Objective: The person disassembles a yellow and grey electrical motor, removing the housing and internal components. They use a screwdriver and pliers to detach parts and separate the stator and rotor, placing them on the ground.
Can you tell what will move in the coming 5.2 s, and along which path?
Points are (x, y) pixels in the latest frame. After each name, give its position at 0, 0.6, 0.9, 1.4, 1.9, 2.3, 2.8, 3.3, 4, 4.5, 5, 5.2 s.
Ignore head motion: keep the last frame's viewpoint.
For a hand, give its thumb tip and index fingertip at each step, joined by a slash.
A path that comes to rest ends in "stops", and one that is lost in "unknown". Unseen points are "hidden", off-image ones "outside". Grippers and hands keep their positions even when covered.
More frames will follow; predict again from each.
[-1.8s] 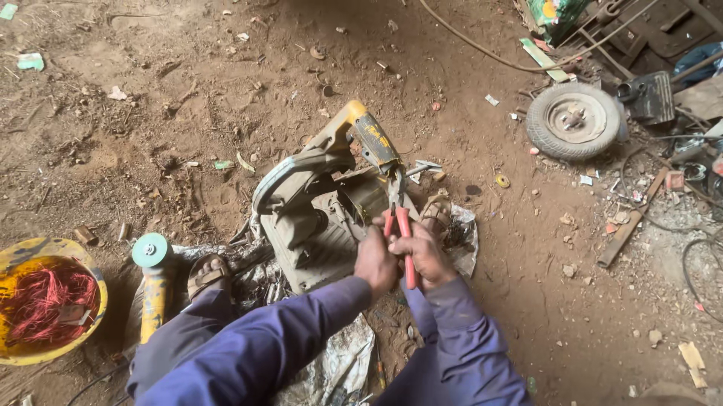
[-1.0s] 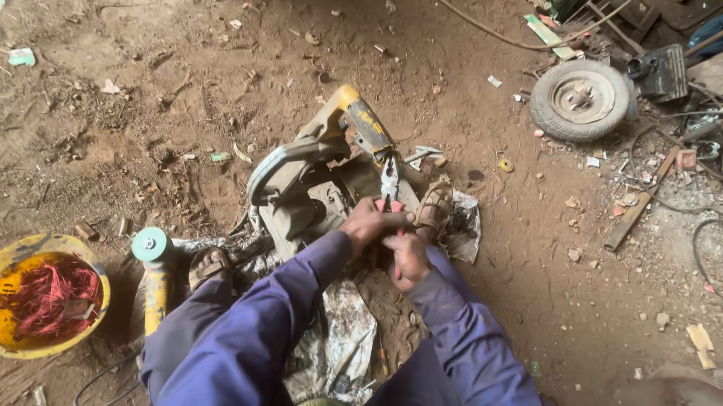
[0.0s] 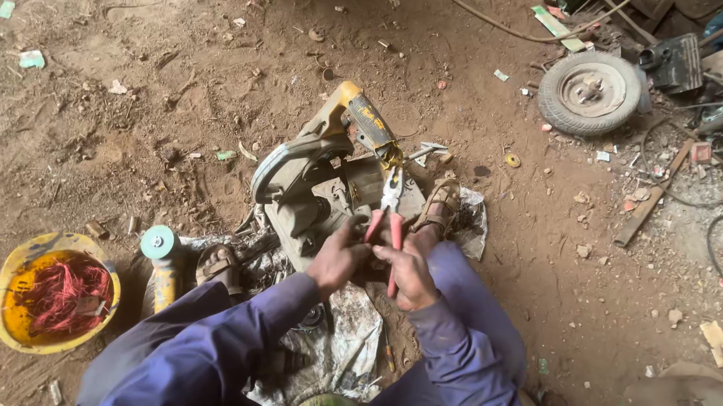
red-handled pliers: (389, 220) (379, 198) (388, 193) (417, 187) (413, 186) (422, 204) (469, 181) (458, 173) (435, 172) (425, 167) (433, 163) (433, 168)
yellow motor housing with stator: (364, 183) (364, 183) (364, 183) (368, 178) (369, 187) (360, 203) (349, 195) (349, 201) (372, 217) (383, 217) (384, 207) (388, 215)
left hand: (365, 249)/(371, 224) (354, 204)/(370, 191) (364, 214)/(375, 189) (379, 189)/(357, 159) (412, 184)/(392, 168) (406, 200)/(393, 175) (404, 187)/(395, 168) (397, 182)/(393, 168) (415, 190)/(396, 167) (430, 184)/(400, 166) (423, 186)/(404, 159) (427, 193)/(410, 165)
right hand: (378, 250)/(368, 231) (372, 219)/(363, 201) (393, 210)/(376, 201) (441, 192)/(429, 203) (439, 188)/(438, 185) (454, 203)/(473, 222) (494, 178)/(483, 186) (489, 166)/(475, 167) (440, 201)/(463, 158) (437, 170)/(447, 167) (465, 160)/(456, 158) (467, 165)/(457, 167)

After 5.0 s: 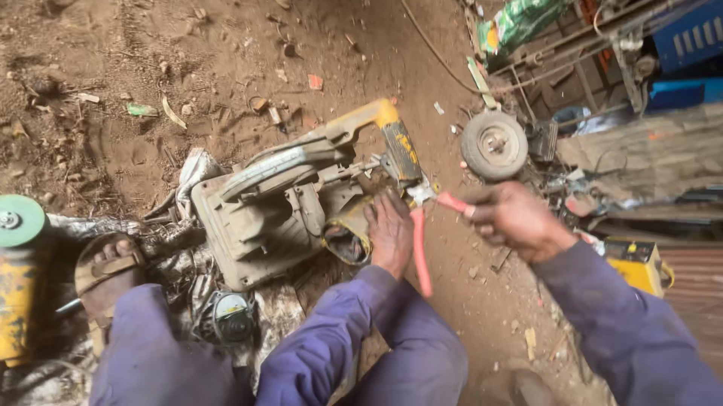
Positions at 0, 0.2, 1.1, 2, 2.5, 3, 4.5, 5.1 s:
red-handled pliers: (430, 209) (428, 213) (435, 213) (420, 218) (426, 216) (417, 212) (418, 211) (385, 294)
yellow motor housing with stator: (356, 232) (358, 241) (354, 230) (382, 193) (359, 185) stops
left hand: (398, 219)/(386, 189) (399, 226)/(389, 195) (415, 230)/(398, 193) (391, 225)/(392, 213) (392, 222)/(415, 230) (399, 255)/(389, 223) (421, 211)/(439, 216) (380, 269)/(369, 258)
right hand: (466, 217)/(451, 209) (466, 222)/(450, 217) (484, 212)/(427, 206) (438, 259)/(399, 223) (444, 233)/(403, 218) (440, 245)/(436, 237) (410, 243)/(406, 246) (385, 310)/(377, 304)

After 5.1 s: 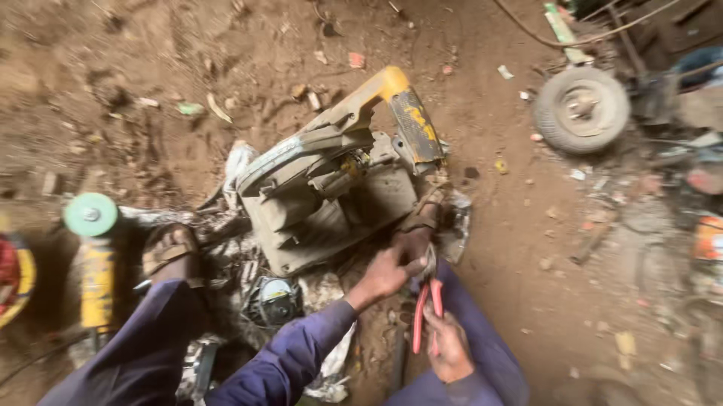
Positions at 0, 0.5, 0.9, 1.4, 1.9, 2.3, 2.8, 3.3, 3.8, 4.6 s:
red-handled pliers: (430, 289) (410, 292) (411, 296) (372, 307) (391, 324) (421, 348) stops
yellow and grey chop saw: (322, 186) (314, 167) (330, 179) (316, 191) stops
yellow motor housing with stator: (359, 167) (376, 180) (417, 244) (402, 377) outside (385, 390) (394, 388) outside outside outside
left hand: (420, 263)/(411, 249) (354, 177)/(355, 159) (354, 232)/(359, 210) (316, 376)/(299, 325) (302, 402)/(289, 328) (305, 391)/(279, 331) (316, 387)/(301, 343) outside/(302, 335) outside/(311, 338) outside/(322, 387)
right hand: (429, 306)/(421, 299) (403, 323)/(392, 309) (401, 321)/(396, 310) (384, 284)/(382, 281) (389, 333)/(369, 303) (368, 372)/(355, 323) (381, 360)/(368, 320) outside/(369, 330) outside/(375, 335) outside/(370, 352)

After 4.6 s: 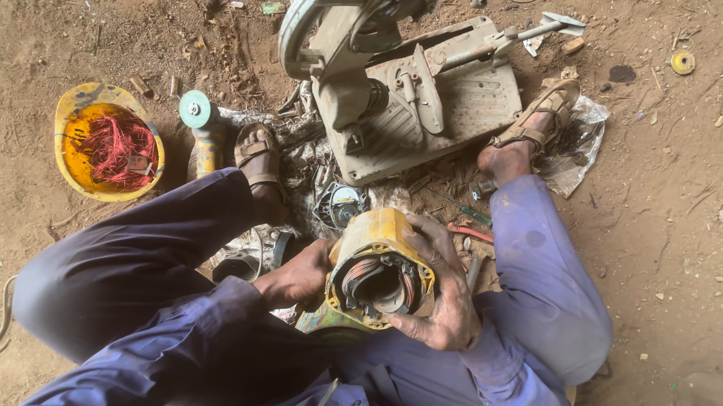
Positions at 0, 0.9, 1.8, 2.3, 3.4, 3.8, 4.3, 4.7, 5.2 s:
yellow motor housing with stator: (378, 271) (401, 230) (400, 254) (400, 245) (422, 264) (418, 259) (400, 244) (390, 244) (380, 276)
left hand: (328, 289)/(366, 271) (353, 248)/(346, 238) (349, 272)/(341, 255) (344, 262)/(339, 251) (360, 280)/(358, 258) (360, 276)/(355, 260) (351, 278)/(368, 238) (339, 279)/(345, 234) (322, 284)/(337, 257)
right hand: (391, 319)/(406, 232) (466, 225)/(448, 206) (450, 232)/(422, 195) (455, 222)/(421, 190) (459, 224)/(424, 219) (461, 224)/(425, 221) (452, 220)/(418, 217) (457, 217)/(417, 208) (447, 269)/(398, 220)

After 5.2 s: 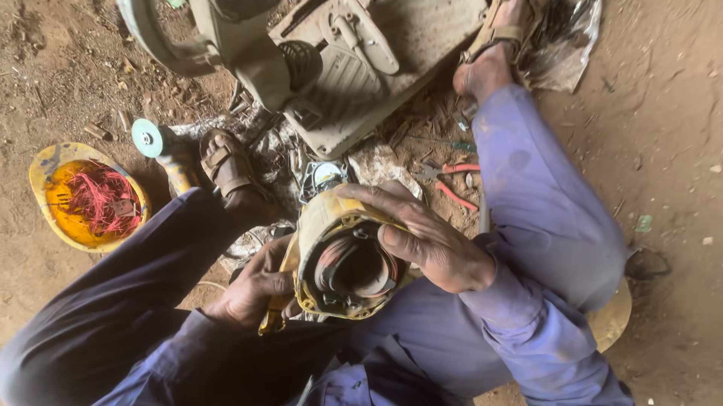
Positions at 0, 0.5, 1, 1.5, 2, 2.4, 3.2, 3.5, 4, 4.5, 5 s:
yellow motor housing with stator: (348, 255) (373, 253) (488, 233) (470, 219) (472, 218) (457, 208) (385, 212) (382, 212) (385, 222) stops
green-handled screwdriver: (454, 144) (454, 144) (454, 144) (454, 144) (454, 144) (454, 144) (454, 144) (454, 144) (444, 141) (428, 108) (383, 219)
left hand: (299, 278)/(317, 242) (368, 275)/(370, 239) (478, 266)/(486, 238) (468, 261)/(484, 237) (469, 261)/(483, 241) (464, 235)/(452, 212) (359, 235)/(354, 229) (358, 232)/(348, 225) (356, 241)/(350, 231) (357, 240)/(351, 232) (356, 233)/(354, 227)
right hand: (386, 238)/(341, 192) (407, 223)/(382, 189) (485, 191)/(483, 171) (451, 160)/(463, 161) (451, 158)/(464, 158) (450, 161)/(452, 157) (463, 160)/(465, 160) (452, 165)/(463, 166) (462, 158)/(470, 136) (446, 126)/(448, 113) (420, 231)/(418, 220)

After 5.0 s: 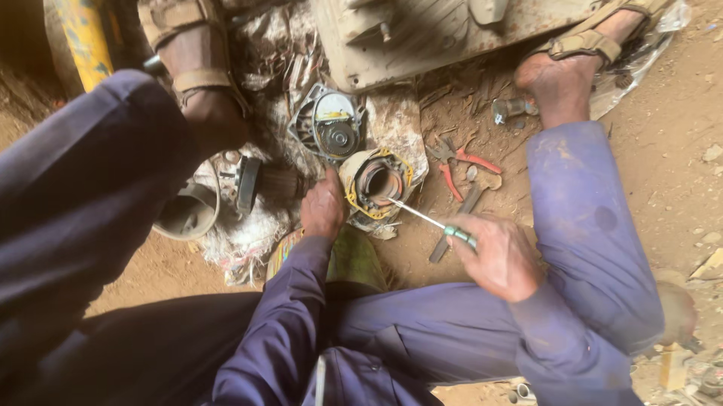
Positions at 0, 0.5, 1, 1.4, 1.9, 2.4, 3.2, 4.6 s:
yellow motor housing with stator: (375, 184) (381, 182) (386, 181) (393, 183) stops
green-handled screwdriver: (443, 228) (417, 227) (395, 210) (400, 207) (406, 218) (406, 218) (406, 214) (418, 214)
left hand: (333, 187)/(331, 179) (337, 188)/(333, 181) (339, 188)/(339, 183) (348, 179)/(350, 182) (352, 180)/(354, 182) (344, 186)/(344, 180) (344, 178)/(344, 179) (349, 178)/(348, 177)
right hand: (451, 237)/(447, 221) (429, 237)/(427, 223) (426, 221)/(418, 206) (428, 210)/(449, 213) (441, 238)/(455, 237) (432, 229)/(450, 232) (431, 223)/(445, 224) (439, 222)/(467, 226)

